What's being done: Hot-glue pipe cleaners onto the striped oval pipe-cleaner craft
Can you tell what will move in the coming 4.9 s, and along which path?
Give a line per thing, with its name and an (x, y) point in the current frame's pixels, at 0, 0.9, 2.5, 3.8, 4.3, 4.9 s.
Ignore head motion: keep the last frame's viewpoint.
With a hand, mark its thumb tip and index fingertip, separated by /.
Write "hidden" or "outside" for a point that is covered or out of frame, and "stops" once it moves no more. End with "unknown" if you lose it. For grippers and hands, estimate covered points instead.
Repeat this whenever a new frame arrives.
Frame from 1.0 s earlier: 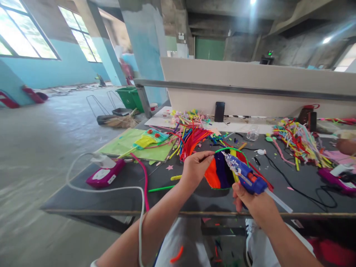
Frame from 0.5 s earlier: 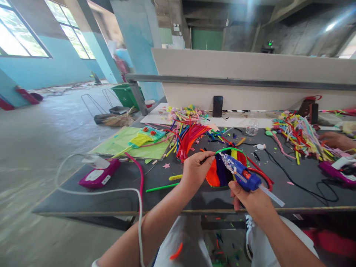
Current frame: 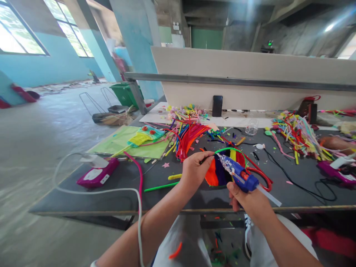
blue hot glue gun: (240, 174) (266, 172) (239, 185) (233, 179) (260, 190) (251, 187)
striped oval pipe-cleaner craft: (223, 168) (225, 169) (225, 180) (221, 180) (221, 177) (219, 176)
long green pipe cleaner: (216, 152) (215, 154) (152, 193) (157, 197) (213, 166) (210, 162)
left hand: (212, 157)/(215, 154) (212, 158)/(215, 156) (223, 184)/(226, 181) (213, 177)/(217, 175) (208, 169)/(213, 168) (206, 166)/(210, 166)
right hand: (228, 180)/(233, 196) (245, 175)/(249, 183) (234, 186)/(238, 172) (232, 186)/(227, 183) (244, 193)/(245, 192) (234, 195)/(240, 199)

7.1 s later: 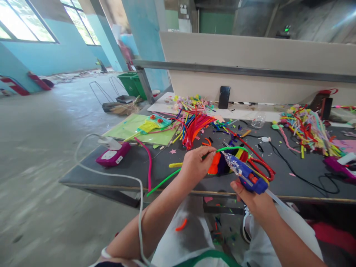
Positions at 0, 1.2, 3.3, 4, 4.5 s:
blue hot glue gun: (246, 174) (257, 170) (282, 183) (281, 186) hidden
striped oval pipe-cleaner craft: (224, 163) (226, 163) (233, 168) (231, 169) (234, 172)
long green pipe cleaner: (217, 151) (219, 152) (165, 177) stops
left hand: (213, 154)/(217, 153) (215, 154)/(220, 152) (216, 175)/(226, 167) (216, 176)/(224, 172) (218, 182)/(226, 177)
right hand: (232, 180)/(238, 188) (241, 176)/(244, 187) (267, 192)/(273, 192) (265, 194)/(272, 196) unknown

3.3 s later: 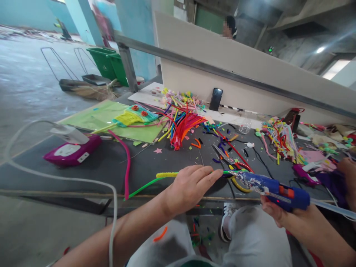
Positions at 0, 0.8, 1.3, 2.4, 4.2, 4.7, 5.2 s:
blue hot glue gun: (273, 191) (273, 194) hidden (274, 210) (275, 210) (288, 210) (282, 217)
striped oval pipe-cleaner craft: (227, 174) (226, 175) (228, 179) (226, 186) (227, 186) (229, 183) (227, 178)
long green pipe cleaner: (150, 183) (151, 184) (151, 185) (159, 184) (164, 184) (164, 183) (224, 182)
left hand: (209, 181)/(221, 174) (209, 182)/(218, 179) (212, 189)/(220, 184) (215, 203)/(219, 200) (215, 203)/(220, 202) (214, 199)/(220, 195) (213, 189)/(220, 185)

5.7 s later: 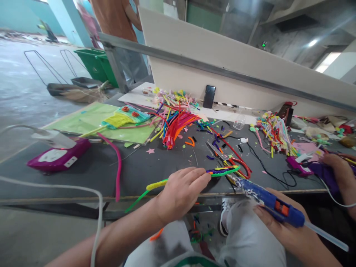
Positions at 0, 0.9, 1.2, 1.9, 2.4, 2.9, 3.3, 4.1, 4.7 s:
blue hot glue gun: (271, 203) (255, 204) (255, 203) (259, 206) (266, 205) (264, 204) (267, 207) (269, 206) (262, 206)
right hand: (255, 204)/(259, 208) (243, 207)/(251, 211) (242, 208)/(252, 213) (244, 205)/(252, 209) (251, 205)/(255, 205) (248, 206)/(253, 203) (250, 208)/(254, 204) (250, 207)/(254, 208) (246, 208)/(249, 203)

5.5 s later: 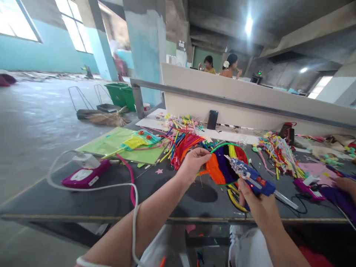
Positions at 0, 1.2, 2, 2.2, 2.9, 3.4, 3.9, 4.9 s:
blue hot glue gun: (252, 178) hidden (237, 179) (237, 179) (240, 180) stops
long green pipe cleaner: (212, 151) (216, 160) stops
left hand: (214, 155)/(210, 156) (218, 164)/(214, 162) stops

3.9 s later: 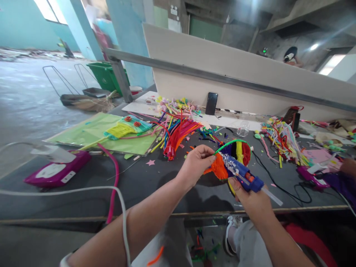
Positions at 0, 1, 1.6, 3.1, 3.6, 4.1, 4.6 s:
blue hot glue gun: (242, 173) (244, 173) (287, 171) (248, 185) (252, 213) (250, 208) (253, 204)
striped oval pipe-cleaner craft: (229, 159) (230, 159) (228, 151) (213, 176) (213, 183) stops
long green pipe cleaner: (216, 152) (217, 152) (211, 144) (206, 187) (162, 199) (161, 200) (192, 203)
left hand: (218, 157)/(214, 155) (218, 158)/(214, 156) (213, 150)/(208, 148) (204, 192)/(211, 189) (203, 205)/(208, 201) (203, 206)/(206, 200) (189, 206)/(191, 191)
right hand: (230, 177)/(235, 186) (231, 178)/(237, 187) (268, 167)/(260, 174) (232, 191)/(235, 192) (240, 224)/(242, 221) (239, 219)/(242, 218) (242, 213)/(246, 214)

